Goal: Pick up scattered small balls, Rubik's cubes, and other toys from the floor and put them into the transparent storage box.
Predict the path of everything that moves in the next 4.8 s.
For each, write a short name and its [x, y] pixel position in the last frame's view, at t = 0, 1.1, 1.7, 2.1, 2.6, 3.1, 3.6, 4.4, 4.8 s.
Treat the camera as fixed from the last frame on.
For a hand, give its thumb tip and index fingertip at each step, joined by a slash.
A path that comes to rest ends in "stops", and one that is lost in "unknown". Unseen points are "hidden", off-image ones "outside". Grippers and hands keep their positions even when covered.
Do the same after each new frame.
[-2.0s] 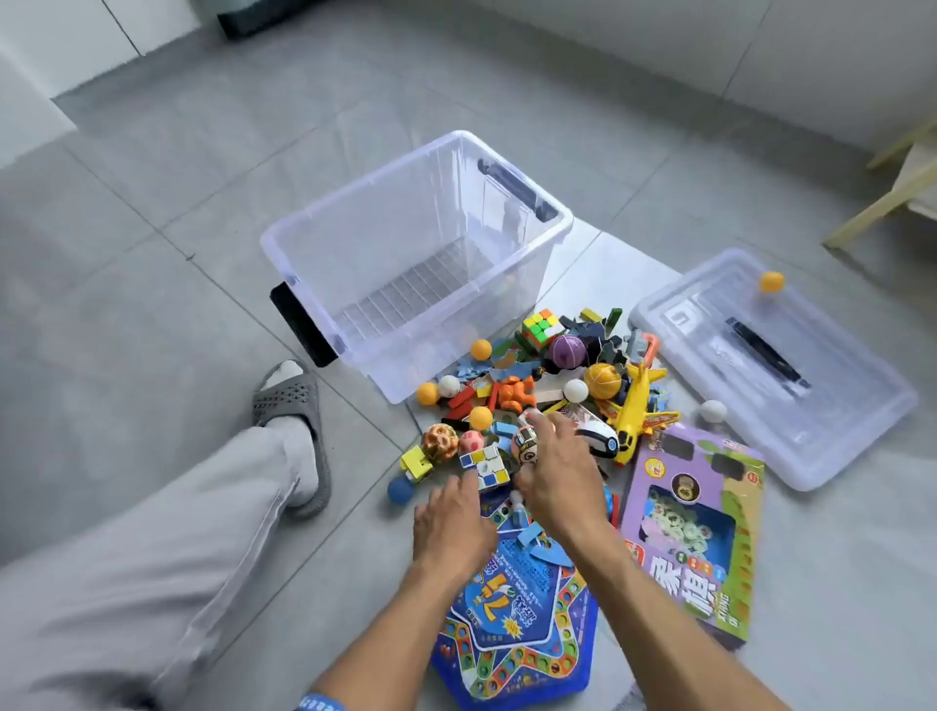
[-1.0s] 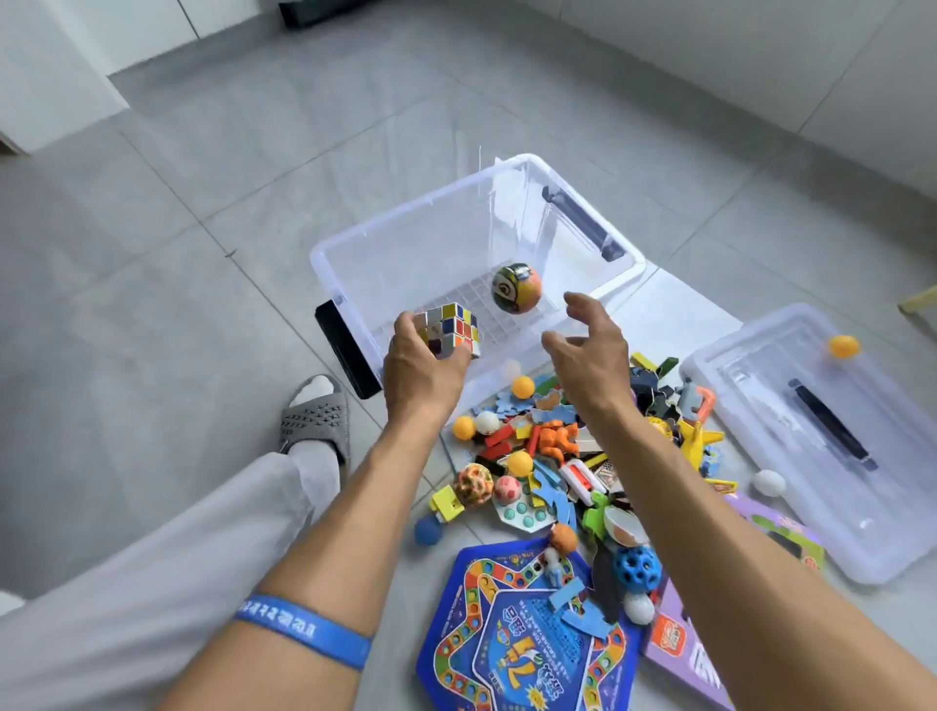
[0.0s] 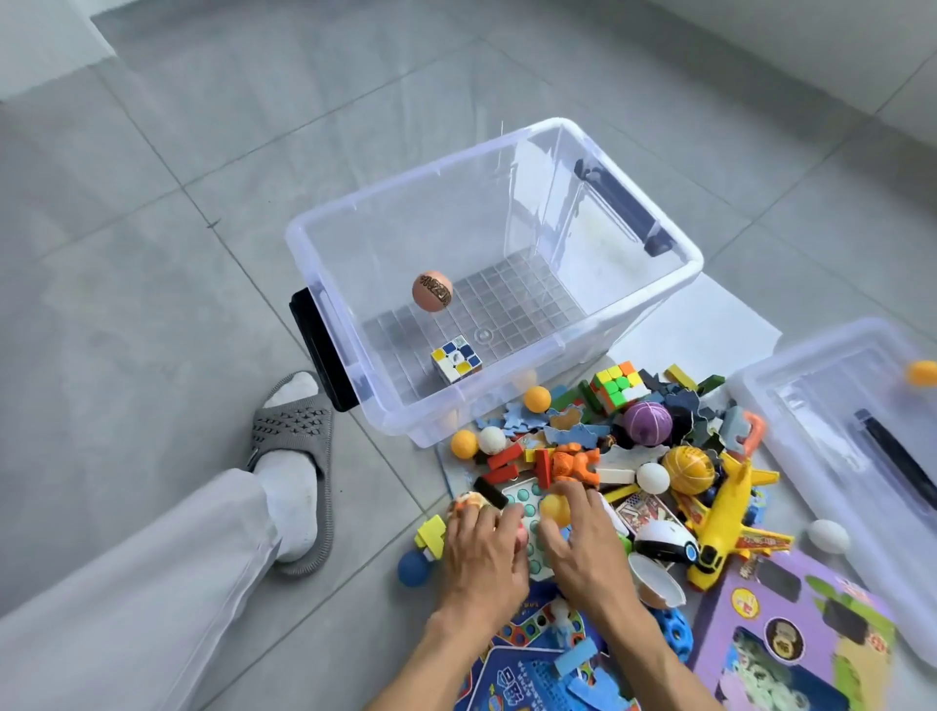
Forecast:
small pink ball: [520, 535] [453, 396] stops
orange ping-pong ball: [553, 509] [538, 324] [538, 324] hidden hidden hidden hidden hidden hidden
orange ping-pong ball: [464, 444] [464, 444] [495, 464] [528, 486] [393, 346] stops
orange ping-pong ball: [537, 399] [537, 399] [574, 426] [610, 452] [499, 312] stops
white ping-pong ball: [492, 440] [492, 440] [506, 441] [515, 430] [439, 320] stops
small yellow puzzle cube: [432, 537] [432, 537] [432, 537] [432, 537] [432, 537] [442, 538] [433, 423] [431, 357] [431, 357]
brown spotted ball: [468, 506] [468, 506] [468, 506] [468, 506] [468, 506] [461, 510] [543, 396] [901, 486] [901, 486]
Poke Ball toy: [662, 556] [662, 556] [662, 556] [662, 556] [662, 556] [662, 556] [662, 556] [648, 567] [634, 543]
left hand: [525, 548]/[521, 524] [506, 494]/[493, 443] [505, 448]/[502, 412] [511, 409]/[530, 424] [397, 398]/[403, 388] [440, 551]/[437, 498] [460, 432]/[421, 393] [505, 538]/[518, 515] [545, 549]/[556, 533]
right hand: [548, 515]/[546, 498] [579, 456]/[572, 431] [542, 426]/[535, 407] [616, 417]/[592, 430] [582, 405]/[577, 386] [489, 562]/[451, 499] [522, 424]/[557, 384] [637, 598]/[668, 518] [622, 581]/[641, 516]

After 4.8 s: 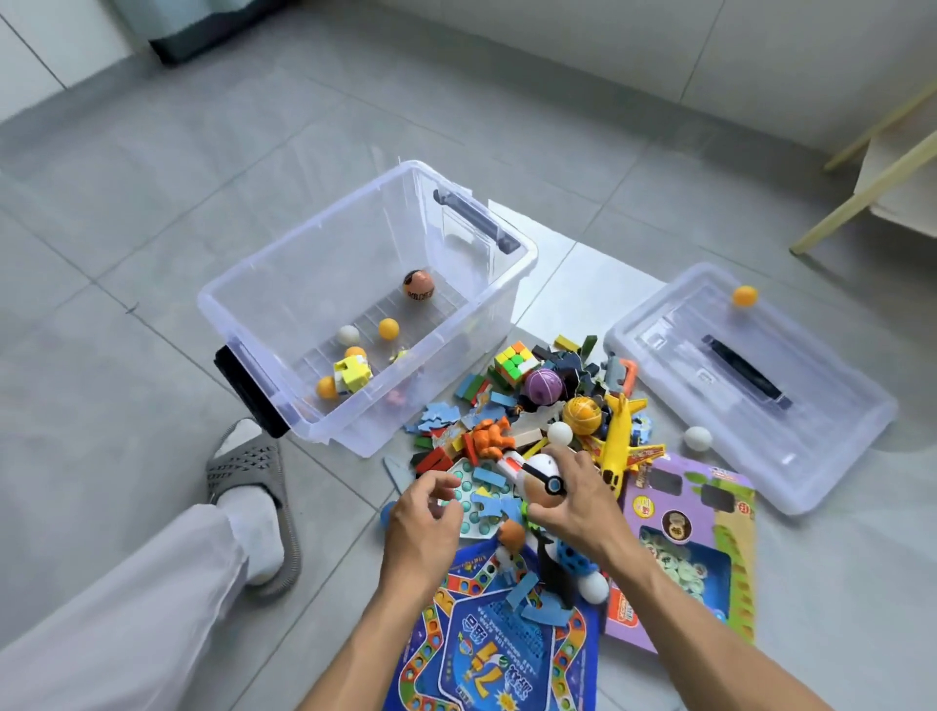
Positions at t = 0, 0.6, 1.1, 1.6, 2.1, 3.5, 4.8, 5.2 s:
Poke Ball toy: [543, 481] [503, 527] [491, 483] [492, 483] [483, 437] [353, 332] stops
small plain blue ball: [388, 515] [388, 515] [388, 515] [388, 515] [388, 515] hidden [392, 489] [355, 372]
blue ball with holes: [575, 557] hidden hidden hidden hidden [571, 549] [497, 447] [406, 325]
small brownish orange ball: [511, 535] [511, 535] [511, 535] [511, 535] [511, 535] [511, 535] [386, 454] [332, 353]
white ping-pong ball: [593, 586] [593, 586] [593, 586] [593, 586] [593, 586] hidden [491, 408] [463, 393]
left hand: [456, 496]/[462, 481] [502, 632]/[503, 511] [491, 552]/[515, 468] [486, 573]/[523, 483] [348, 488]/[389, 492] [465, 550]/[458, 542] [387, 453]/[400, 448] [285, 352]/[337, 350]
right hand: [529, 508]/[537, 456] [441, 647]/[456, 542] [436, 583]/[462, 464] [428, 572]/[430, 492] [442, 409]/[438, 424] [553, 554]/[568, 524] [464, 411]/[462, 411] [454, 292]/[431, 321]

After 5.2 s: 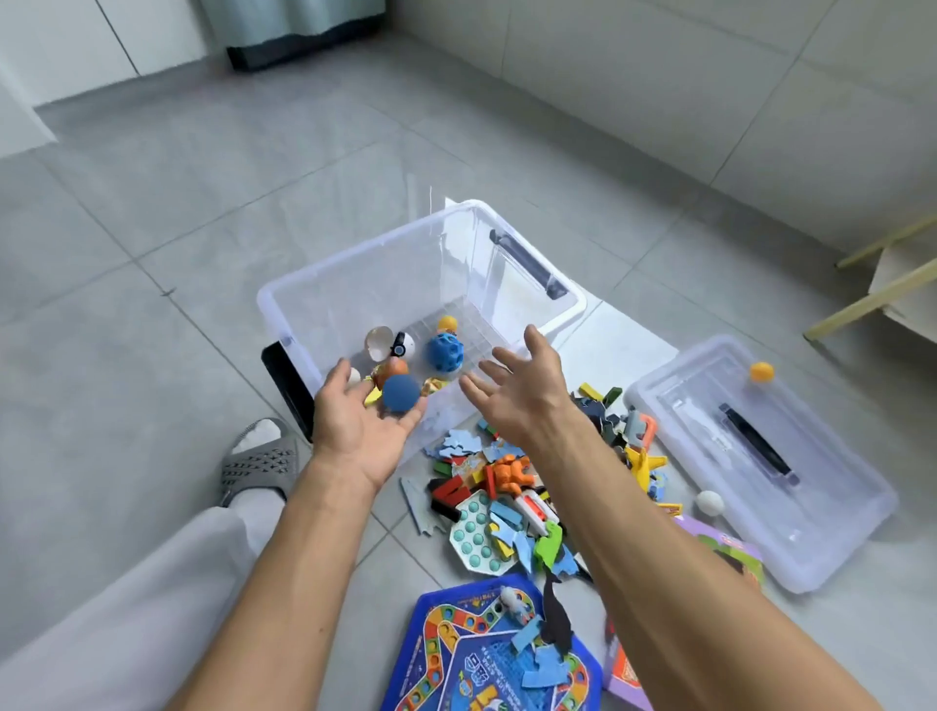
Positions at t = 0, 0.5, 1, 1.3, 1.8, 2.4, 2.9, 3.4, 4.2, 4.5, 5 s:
small plain blue ball: [400, 391] [445, 338] stops
blue ball with holes: [445, 352] [469, 339] stops
white ping-pong ball: [489, 435] [464, 423] [439, 412] [439, 412] [439, 412] [439, 412] [439, 412] [439, 412] [439, 412] [439, 412] hidden
purple mini basketball: [570, 430] [570, 430] [557, 431] [553, 460] [437, 357] [337, 366] stops
yellow mini basketball: [604, 464] [604, 464] [589, 472] [604, 479] [532, 356] [426, 358] stops
white ping-pong ball: [580, 480] [580, 480] [580, 480] [580, 480] [580, 480] [580, 480] [583, 477] [579, 499] hidden hidden hidden
left hand: [353, 363]/[396, 368] [537, 431]/[541, 419] [568, 447]/[583, 428] [579, 461]/[570, 433] [449, 336]/[479, 361] [549, 464]/[552, 471] [597, 477]/[588, 454] [595, 496]/[590, 485] [486, 351]/[478, 352] [621, 437]/[598, 414] [714, 459]/[713, 418]
right hand: [520, 332]/[486, 354] [660, 484]/[659, 469] [603, 487]/[601, 448] [608, 469]/[616, 466] [573, 350]/[556, 361] [752, 375]/[735, 380] [741, 480]/[723, 460] [711, 521]/[697, 501] [610, 359]/[583, 373] [751, 450]/[722, 458] [795, 413]/[800, 399]

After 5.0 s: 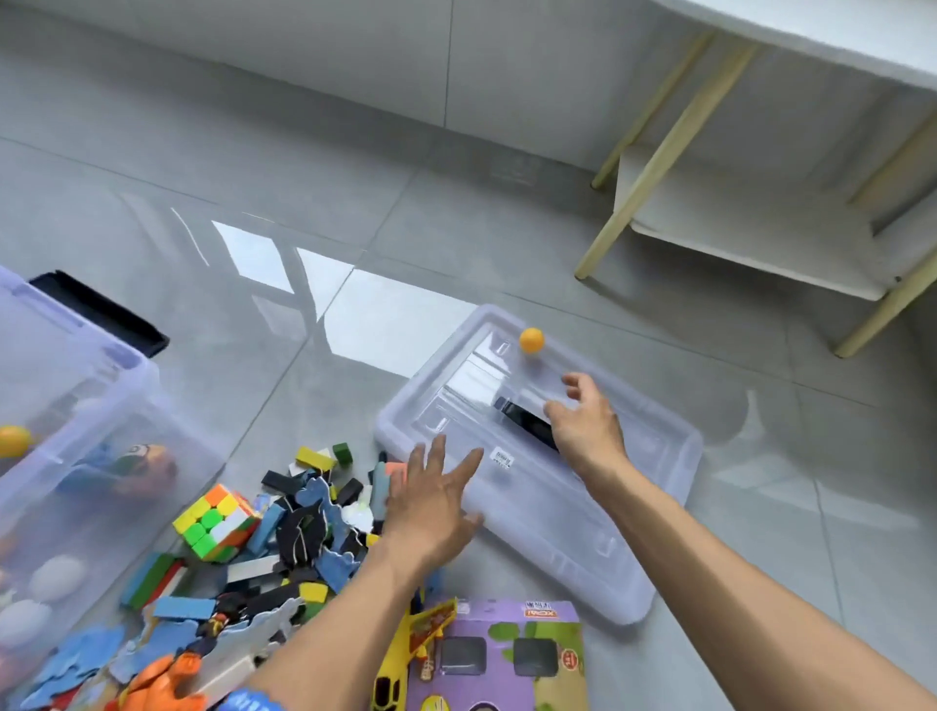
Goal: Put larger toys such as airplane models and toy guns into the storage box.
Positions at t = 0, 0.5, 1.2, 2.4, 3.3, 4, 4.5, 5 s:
orange ping-pong ball: [531, 340] [532, 336] hidden outside hidden hidden hidden hidden
yellow toy airplane: [398, 652] [398, 652] [398, 605] [46, 641] [21, 446] stops
grey and orange toy: [387, 484] [387, 484] [387, 484] [216, 586] hidden [117, 536] stops
left hand: [480, 504]/[471, 440] [477, 525]/[480, 454] [420, 680]/[376, 611] outside outside outside outside outside
right hand: [554, 403]/[561, 376] [545, 371]/[527, 344] [441, 557]/[441, 534] [69, 612]/[75, 698] outside outside outside outside

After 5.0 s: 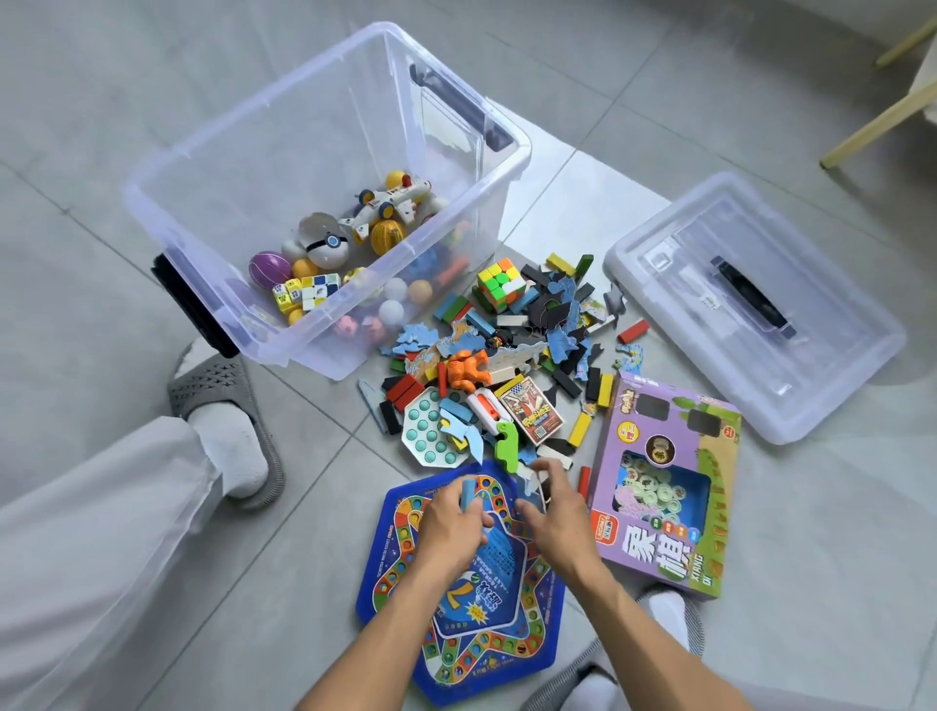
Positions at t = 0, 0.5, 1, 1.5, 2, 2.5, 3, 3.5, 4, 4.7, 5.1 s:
white and green toy gun: [496, 424] [500, 434] [448, 372] [303, 242] stops
small card box: [530, 410] [517, 406] [529, 361] [336, 189] hidden hidden hidden hidden [385, 232] stops
orange toy tiger: [467, 371] [467, 371] [467, 371] [467, 371] [467, 371] [485, 389] [438, 359] [335, 251] stops
bright multicolour Rubik's cube: [501, 283] [501, 283] [501, 283] [501, 283] [501, 283] [496, 287] [510, 312] [423, 208] stops
white and teal pop-it toy: [435, 430] [435, 430] [435, 430] [435, 430] [435, 430] [435, 430] [435, 430] [435, 430] [428, 432] [413, 399] [366, 445]
left hand: [474, 495]/[483, 487] [478, 412]/[488, 389] [469, 398]/[457, 420] [261, 177]/[297, 202] [462, 349]/[462, 337] [476, 414]/[468, 373] [428, 336]/[439, 350] [342, 347]/[346, 338] [421, 446]/[395, 447] [398, 411]/[389, 413] [352, 451]/[339, 450]
right hand: [516, 499]/[526, 471] [535, 435]/[525, 385] [516, 387]/[526, 353] [368, 163]/[342, 167] [572, 322]/[565, 311] [481, 300]/[492, 277] [511, 291]/[496, 298] [510, 326]/[499, 328] [514, 442]/[514, 418] [500, 464]/[494, 437] [530, 416]/[554, 370]

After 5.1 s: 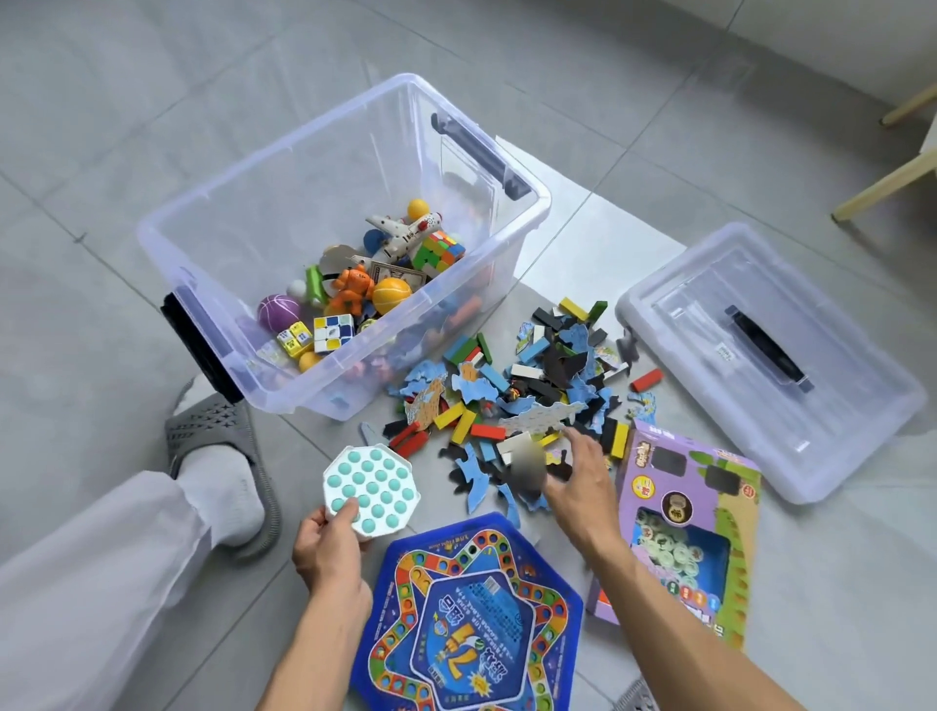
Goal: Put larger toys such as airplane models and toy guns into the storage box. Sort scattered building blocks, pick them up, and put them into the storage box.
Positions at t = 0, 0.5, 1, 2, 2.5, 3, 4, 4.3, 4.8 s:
white and teal pop-it toy: [370, 491] [408, 486] [418, 473] [370, 274] stops
flat sea animal puzzle pieces: [542, 419] [515, 431] [545, 400] [406, 242] stops
blue hexagonal game board: [468, 627] [468, 627] [468, 627] [468, 627] [456, 672] [460, 655] stops
bunch of white building blocks: hidden hidden hidden [529, 480] [529, 480] [527, 489] [481, 453] [440, 491] hidden
left hand: [357, 502]/[343, 501] [392, 489]/[383, 486] [393, 486]/[383, 480] [448, 544]/[445, 521] [450, 534]/[447, 518] [528, 544]/[527, 529] [488, 451]/[482, 443] [434, 461]/[443, 467] [397, 457]/[381, 453]
right hand: [543, 469]/[569, 420] [511, 449]/[525, 399] [518, 419]/[557, 392] [542, 563]/[545, 536] [541, 552]/[539, 539] [566, 511]/[574, 505] [536, 485]/[534, 477] [543, 455]/[550, 456] [564, 443]/[567, 443]

